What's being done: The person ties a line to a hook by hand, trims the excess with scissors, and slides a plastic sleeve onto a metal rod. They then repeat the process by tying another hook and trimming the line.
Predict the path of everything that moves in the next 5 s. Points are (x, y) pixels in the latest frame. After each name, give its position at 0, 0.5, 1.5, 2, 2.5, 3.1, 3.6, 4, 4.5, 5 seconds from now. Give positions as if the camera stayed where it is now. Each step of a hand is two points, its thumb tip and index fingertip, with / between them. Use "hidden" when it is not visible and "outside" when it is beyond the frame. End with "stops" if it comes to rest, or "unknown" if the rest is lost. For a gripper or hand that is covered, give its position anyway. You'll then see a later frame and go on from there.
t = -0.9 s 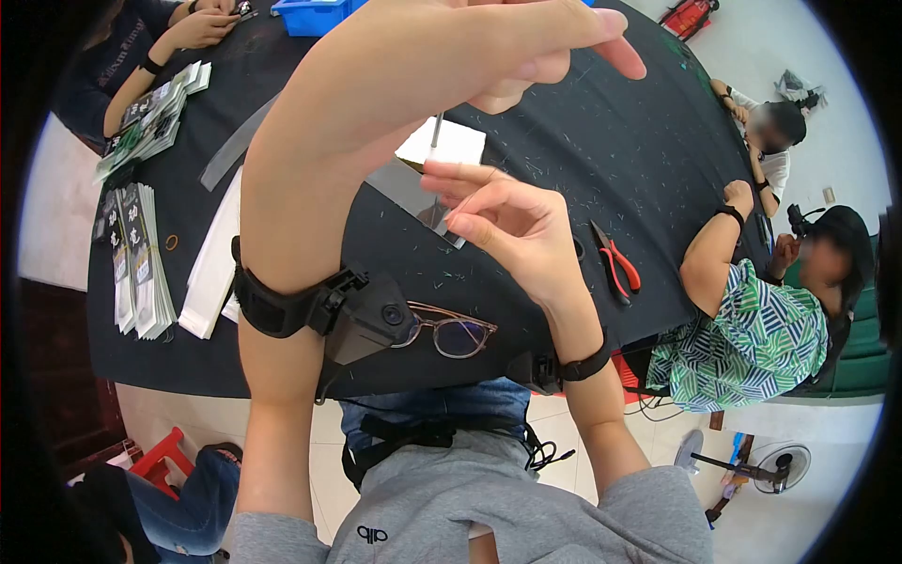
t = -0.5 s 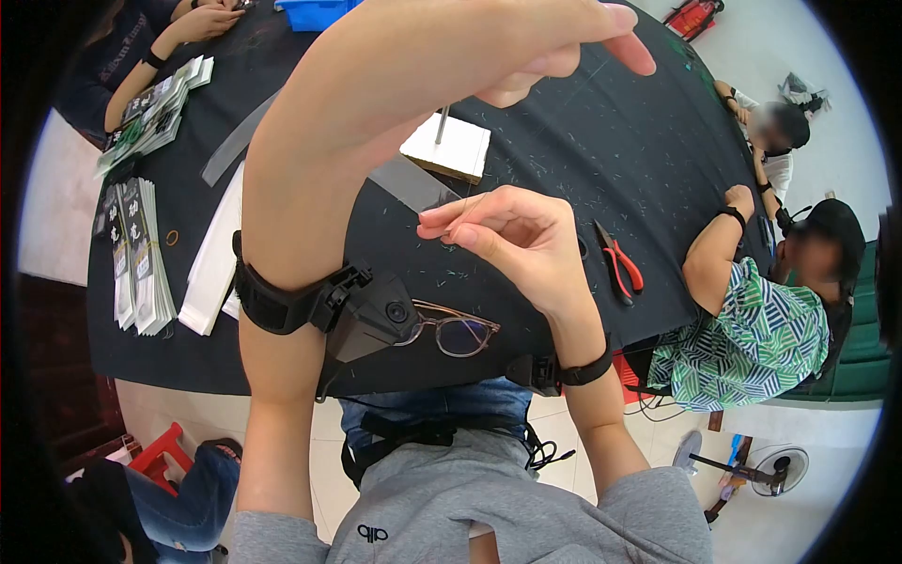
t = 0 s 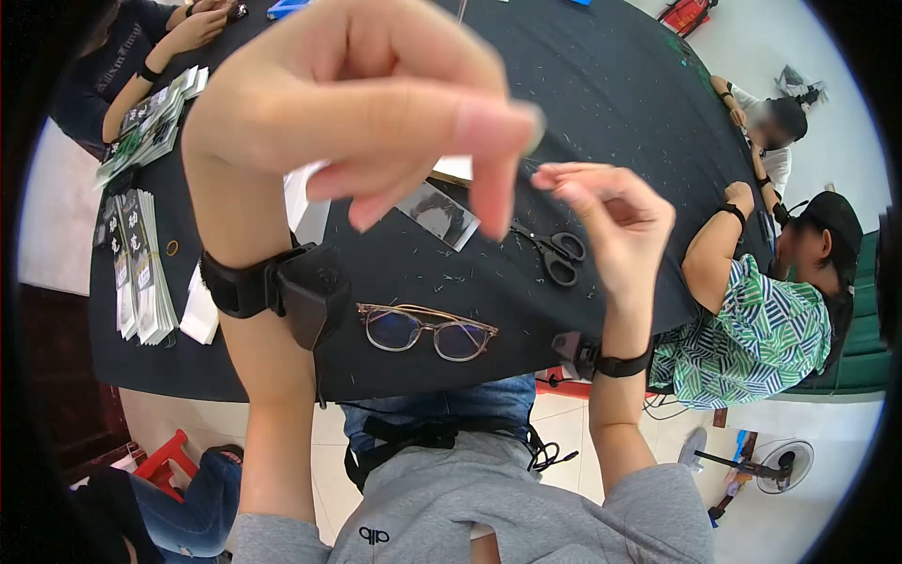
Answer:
small metal fishing hook: (536, 168) hidden hidden hidden (610, 183) (617, 205) (620, 208) (625, 211) (624, 144) (454, 175)
thin dark fishing line: (527, 159) (602, 224) (581, 113) (590, 121) (597, 146) (583, 126) (585, 127) (585, 128) (568, 93) (373, 197)
left hand: (485, 131)/(472, 211) (474, 457)/(676, 461) (607, 178)/(596, 166) (610, 167)/(595, 160) (615, 174)/(594, 167) (598, 199)/(588, 190) (597, 206)/(591, 195) (601, 209)/(593, 202) (599, 152)/(596, 146) (445, 199)/(448, 186)
right hand: (563, 188)/(560, 181) (593, 164)/(590, 152) (605, 205)/(613, 187) (599, 199)/(609, 184) (606, 196)/(625, 193) (612, 214)/(634, 206) (613, 216)/(637, 210) (625, 221)/(643, 212) (648, 144)/(671, 125) (492, 175)/(499, 155)

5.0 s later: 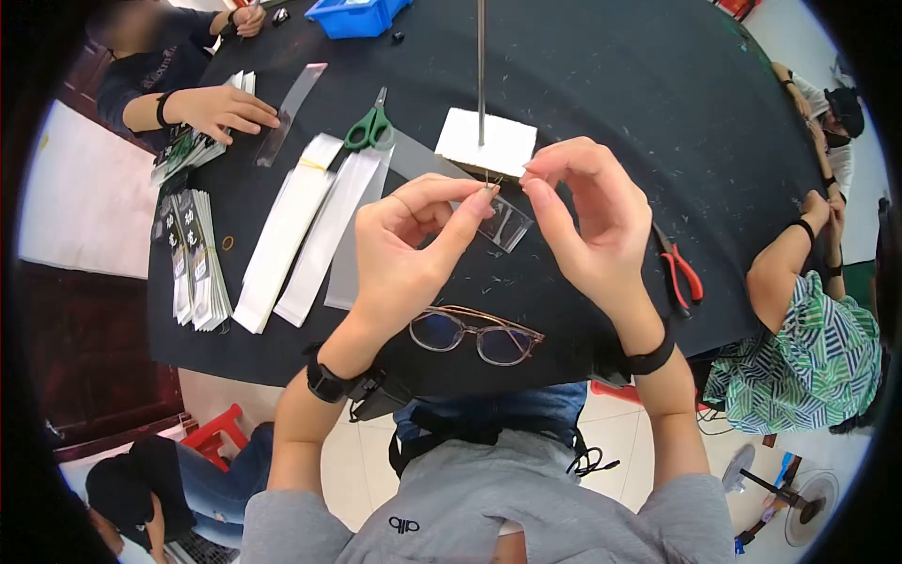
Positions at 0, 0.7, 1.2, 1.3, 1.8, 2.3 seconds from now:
small metal fishing hook: (492, 182) (500, 208) (506, 216) (508, 213) (508, 219) (510, 224)
thin dark fishing line: (406, 206) (398, 234) (402, 239) (405, 241) stops
left hand: (482, 207)/(486, 193) (471, 231)/(481, 212) (484, 234)/(493, 214) (485, 236)/(494, 215) (493, 239)/(498, 221) (488, 243)/(493, 226)
right hand: (531, 182)/(537, 161) (495, 238)/(507, 219) (503, 230)/(518, 205) (503, 227)/(518, 201) (505, 236)/(513, 214) (508, 239)/(514, 218)

